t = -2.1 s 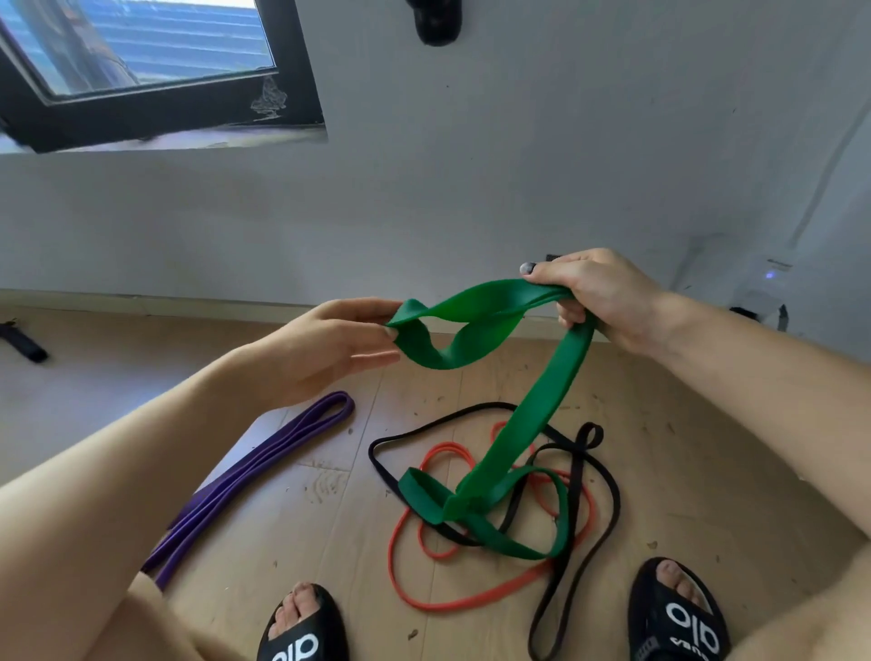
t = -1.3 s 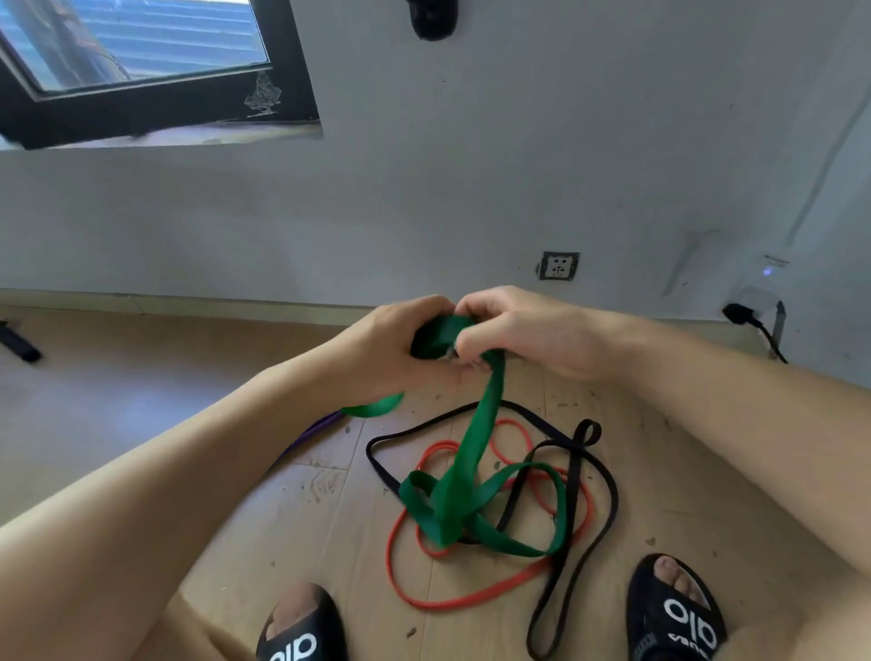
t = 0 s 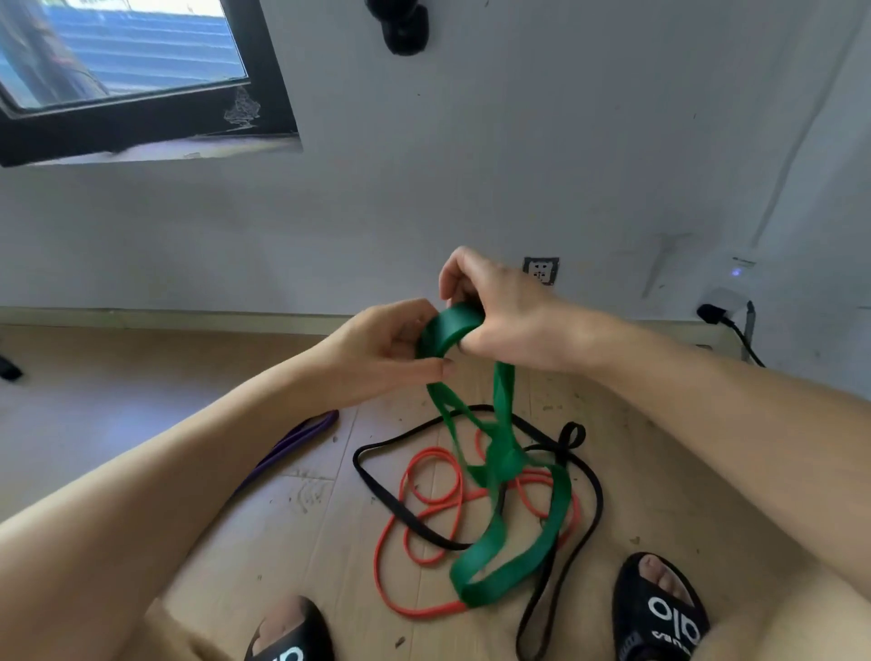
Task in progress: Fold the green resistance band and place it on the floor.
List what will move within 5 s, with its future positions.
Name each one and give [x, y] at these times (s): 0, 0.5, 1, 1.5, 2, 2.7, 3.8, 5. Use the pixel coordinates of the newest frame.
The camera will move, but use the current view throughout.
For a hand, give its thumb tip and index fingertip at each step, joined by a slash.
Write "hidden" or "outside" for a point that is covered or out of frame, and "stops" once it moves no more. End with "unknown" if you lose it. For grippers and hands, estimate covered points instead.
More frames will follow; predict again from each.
green resistance band: [501, 409] [447, 304] [448, 294] [441, 284] [429, 315] [435, 405] [426, 330] [403, 413]
left hand: [447, 369]/[438, 349] [383, 312]/[382, 304] [387, 436]/[393, 407] [443, 349]/[441, 327] [433, 379]/[438, 362] [484, 363]/[478, 338] [459, 348]/[429, 335] [449, 371]/[442, 323]
right hand: [469, 338]/[445, 300] [505, 379]/[486, 346] [474, 307]/[454, 251] [448, 289]/[450, 254] [444, 342]/[415, 294] [402, 291]/[422, 273] [474, 246]/[497, 227] [375, 297]/[403, 294]

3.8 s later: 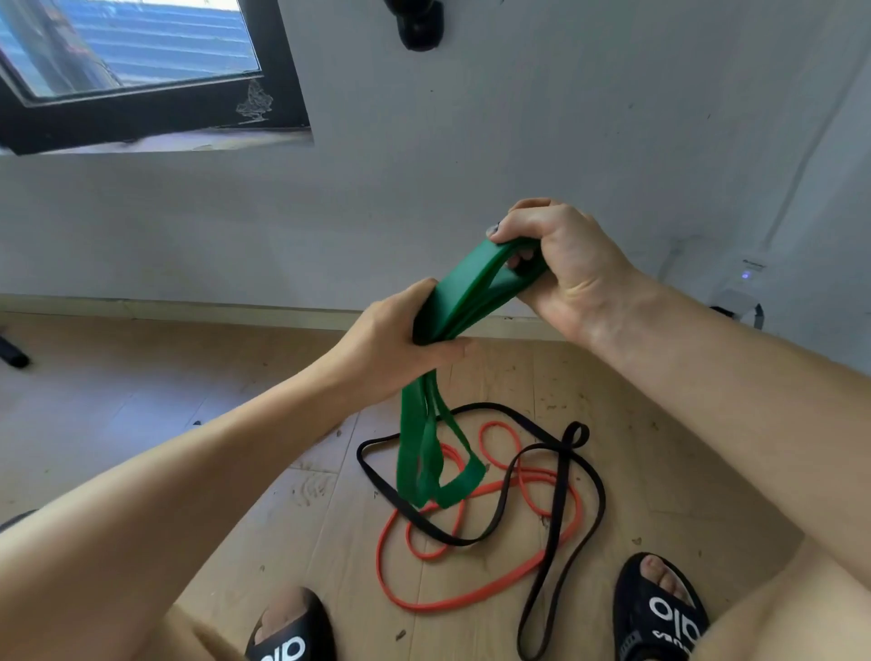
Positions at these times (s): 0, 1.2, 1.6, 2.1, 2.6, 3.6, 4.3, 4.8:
green resistance band: [438, 324] [414, 406] [427, 352] [422, 345] [422, 340] stops
left hand: [470, 342]/[440, 329] [461, 365]/[454, 317] [451, 386]/[436, 360] [447, 374]/[449, 342] [433, 396]/[444, 352] [448, 389]/[449, 344] [429, 394]/[431, 343] [416, 398]/[418, 376]
right hand: [489, 241]/[512, 223] [390, 289]/[415, 288] [402, 274]/[435, 286] [429, 322]/[429, 283] [440, 330]/[433, 289] [439, 324]/[438, 283] [447, 312]/[450, 271] [444, 322]/[445, 280]

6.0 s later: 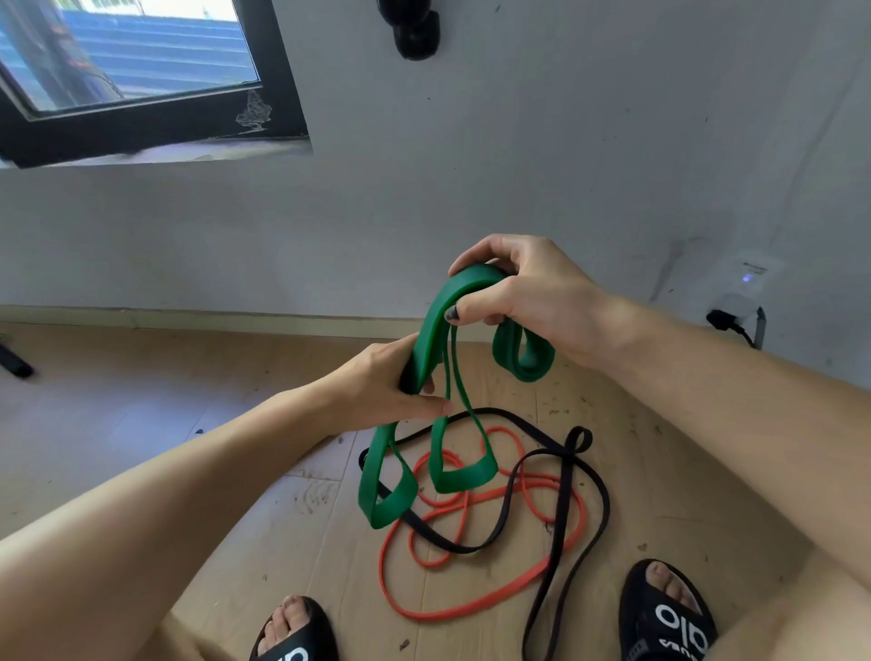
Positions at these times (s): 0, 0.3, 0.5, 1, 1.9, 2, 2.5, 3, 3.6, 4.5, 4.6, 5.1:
green resistance band: [430, 341] [426, 337] [432, 339] [442, 331] [439, 374] [437, 382] [470, 333] [479, 321] [471, 318] [453, 350] [434, 361] [261, 472]
left hand: [448, 404]/[439, 370] [453, 392]/[442, 369] [464, 370]/[464, 324] [466, 377]/[459, 356] [461, 408]/[462, 385] [445, 434]/[451, 397] [445, 414]/[455, 373] [415, 419]/[441, 413] [487, 414]/[464, 376] [418, 392]/[424, 388] [396, 388]/[396, 392] [195, 535]/[202, 537]
right hand: [450, 314]/[448, 275] [445, 315]/[443, 275] [444, 318]/[444, 275] [470, 300]/[471, 269] [457, 435]/[408, 348] [449, 423]/[409, 352] [506, 335]/[486, 323] [498, 330]/[491, 328] [500, 315]/[495, 310] [503, 352]/[495, 333] [488, 370]/[482, 354] [356, 440]/[334, 427]

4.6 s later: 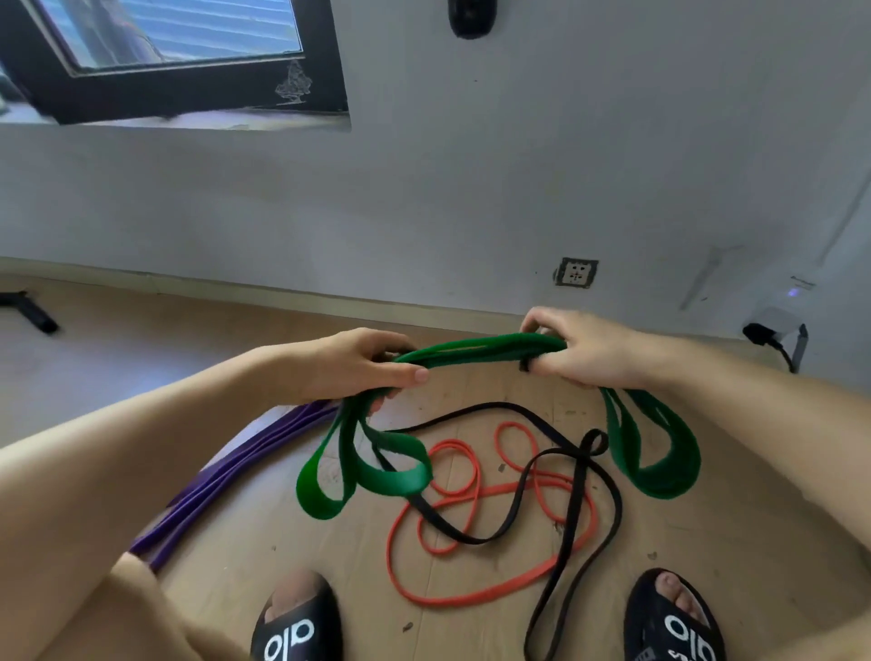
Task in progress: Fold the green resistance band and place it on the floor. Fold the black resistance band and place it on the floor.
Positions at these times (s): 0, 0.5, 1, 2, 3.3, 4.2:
green resistance band: [479, 350] [243, 444] [252, 472] [264, 481] [267, 465] [321, 491]
black resistance band: [578, 484] [578, 484] [578, 484] [578, 484] [578, 484] [549, 474]
left hand: [430, 374]/[427, 378] [215, 503]/[222, 505] [219, 547]/[215, 533] [204, 614]/[171, 579] [231, 550]/[213, 525] [394, 419]/[410, 367]
right hand: [522, 364]/[517, 347] [379, 423]/[357, 409] [327, 440]/[316, 441] [346, 454]/[332, 417] [333, 453]/[332, 422] [408, 378]/[402, 382]

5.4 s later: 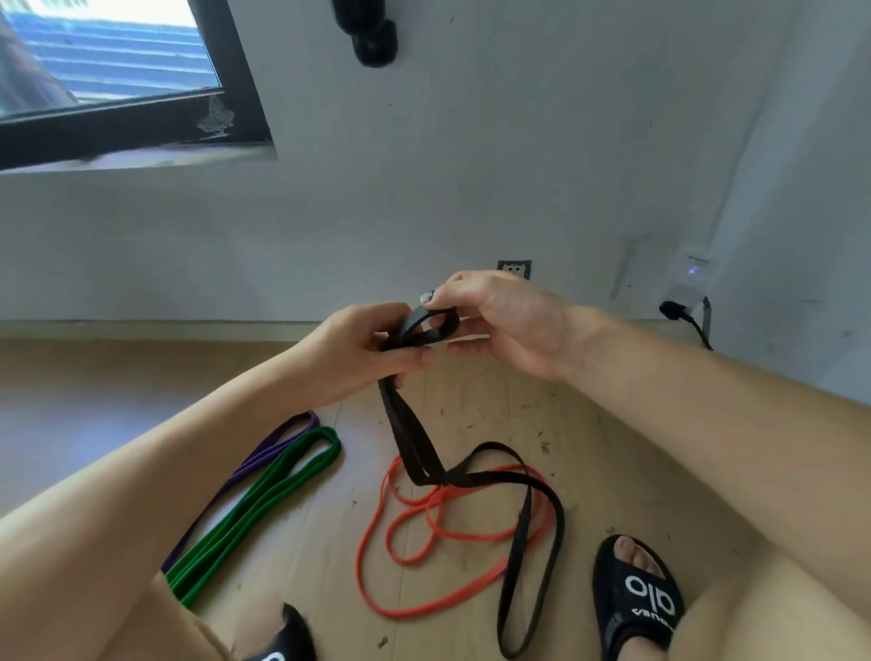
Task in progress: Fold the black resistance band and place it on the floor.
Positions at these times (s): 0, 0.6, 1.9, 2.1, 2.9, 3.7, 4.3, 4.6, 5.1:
black resistance band: [449, 477] [449, 480] [438, 446] [410, 442] [408, 428] [400, 412] [392, 422] [402, 385] [401, 371]
left hand: [428, 358]/[423, 350] [428, 369]/[421, 369] [431, 329]/[434, 350] [422, 321]/[417, 357] [420, 318]/[438, 362] [436, 328]/[451, 370] [442, 344]/[447, 372] [418, 321]/[430, 369] [423, 310]/[438, 359]
right hand: [423, 301]/[425, 311] [450, 329]/[449, 297] [455, 244]/[466, 254] [509, 266]/[522, 280] [430, 293]/[430, 295] [420, 307]/[429, 327] [425, 302]/[442, 357] [430, 268]/[458, 310] [415, 291]/[441, 343]

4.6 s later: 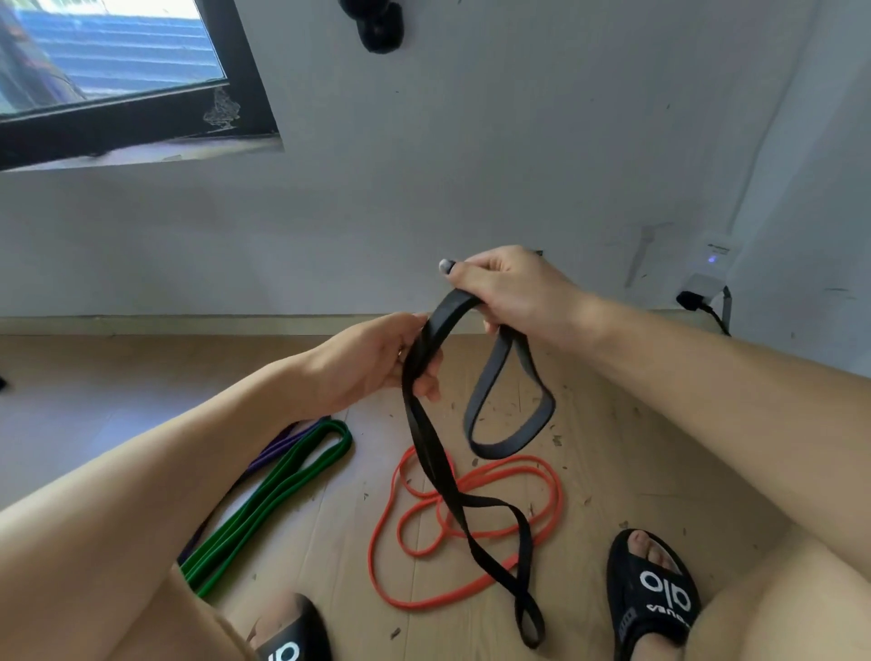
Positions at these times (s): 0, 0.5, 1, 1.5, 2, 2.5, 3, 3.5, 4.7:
black resistance band: [412, 382] [410, 367] [426, 308] [422, 330] [409, 343] [418, 330] [433, 330] [435, 331] [438, 341]
left hand: [428, 315]/[440, 365] [433, 304]/[448, 354] [420, 291]/[411, 334] [422, 311]/[416, 365] [412, 308]/[435, 338] [413, 323]/[415, 363] [417, 325]/[425, 374] [410, 334]/[427, 354] [425, 333]/[433, 344]
right hand: [439, 261]/[469, 304] [425, 285]/[452, 338] [475, 267]/[471, 323] [443, 260]/[468, 299] [412, 297]/[450, 341] [429, 292]/[464, 332] [438, 297]/[473, 322] [461, 283]/[495, 309] [428, 314]/[461, 347]

